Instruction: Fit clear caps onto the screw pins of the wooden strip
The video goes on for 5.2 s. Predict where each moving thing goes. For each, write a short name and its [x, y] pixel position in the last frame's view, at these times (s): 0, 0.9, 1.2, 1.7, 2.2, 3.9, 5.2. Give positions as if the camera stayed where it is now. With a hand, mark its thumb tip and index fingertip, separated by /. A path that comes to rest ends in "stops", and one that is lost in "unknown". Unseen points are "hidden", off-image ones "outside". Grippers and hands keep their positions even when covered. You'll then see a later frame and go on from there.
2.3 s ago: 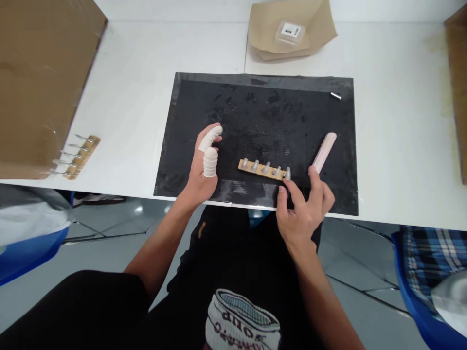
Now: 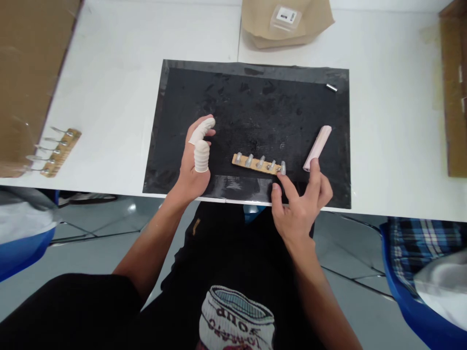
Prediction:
left hand: [199, 145]/[218, 119] [211, 145]/[221, 120] [215, 146]/[223, 120] [216, 145]/[222, 120] [216, 145]/[223, 119] [415, 111]/[400, 105] unknown
right hand: [276, 185]/[280, 175] [282, 172]/[287, 168] [287, 172]/[285, 170] [291, 174]/[288, 171] [291, 174]/[287, 171] [329, 122]/[326, 113] [334, 119]/[308, 98]

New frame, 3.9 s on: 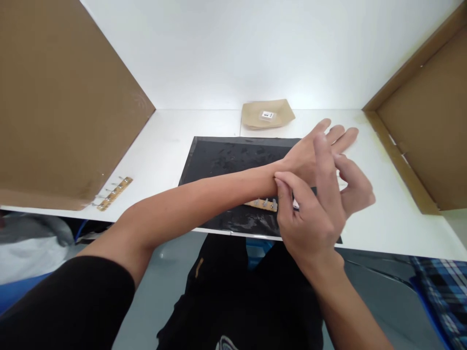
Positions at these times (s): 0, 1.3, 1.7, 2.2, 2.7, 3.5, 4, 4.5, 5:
right hand: [281, 177]/[278, 174] [290, 174]/[276, 164] unknown

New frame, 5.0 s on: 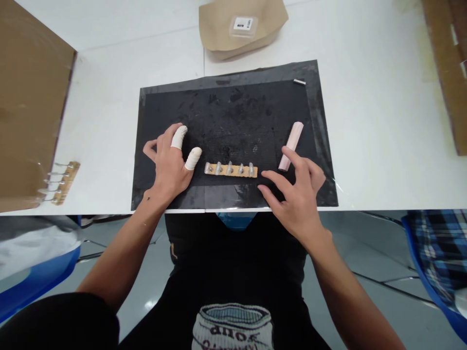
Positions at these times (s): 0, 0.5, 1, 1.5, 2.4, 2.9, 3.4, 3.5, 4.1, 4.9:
wooden strip with pins: [231, 170] [230, 170] [229, 171] [232, 170] [233, 171] [233, 171] [239, 169] [240, 170] [240, 169] [241, 160]
left hand: [199, 146]/[190, 124] [198, 147]/[189, 124] [198, 148]/[188, 125] [199, 149]/[190, 125] [207, 153]/[204, 128] [246, 164]/[252, 159] [250, 169]/[255, 165] [250, 171]/[252, 164] [246, 160]/[247, 168] [250, 158]/[252, 159]
right hand: [265, 183]/[265, 174] [254, 172]/[252, 167] [254, 168]/[251, 167] [256, 165]/[251, 168] [274, 170]/[270, 170] [280, 179]/[279, 178] stops

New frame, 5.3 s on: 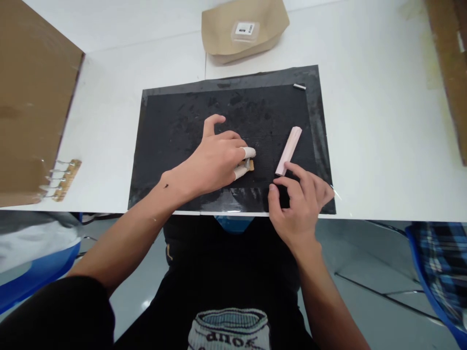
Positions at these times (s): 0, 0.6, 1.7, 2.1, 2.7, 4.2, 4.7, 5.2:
clear grey cap on metal pin: [247, 163] hidden [258, 174] [257, 178] [244, 193] [237, 207] [252, 170] [253, 162]
left hand: [244, 160]/[248, 162] [241, 156]/[244, 169] [261, 174]/[265, 167] [261, 177]/[261, 177] [256, 201]/[255, 197] [244, 227]/[247, 218] [251, 173]/[254, 171] [251, 164]/[252, 165]
right hand: [275, 184]/[276, 183] [274, 184]/[275, 183] [270, 179]/[268, 173] [271, 179]/[267, 170] [269, 195]/[261, 186] [260, 205]/[256, 208] [273, 196]/[270, 188] [281, 193]/[279, 185]

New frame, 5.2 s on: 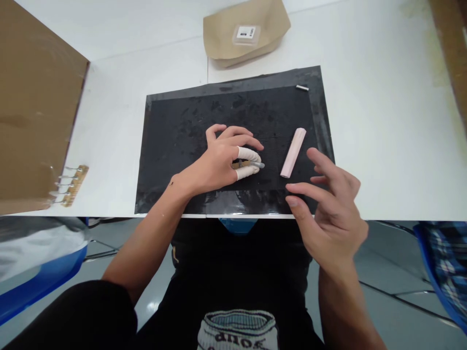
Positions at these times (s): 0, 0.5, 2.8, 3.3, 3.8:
left hand: [256, 166]/[257, 167] [258, 165]/[259, 167] [38, 280]/[109, 155] [248, 181]/[251, 165] [246, 168]/[252, 171]

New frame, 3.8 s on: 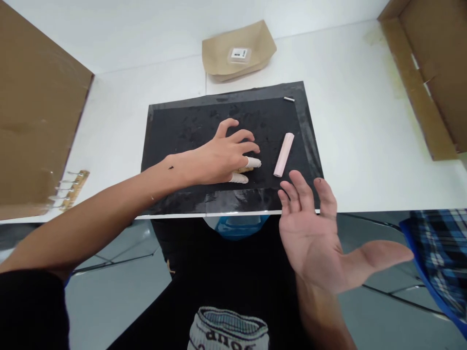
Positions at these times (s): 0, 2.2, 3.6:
right hand: [396, 241]/[323, 181] [196, 307]/[202, 211] [251, 171]/[247, 132]

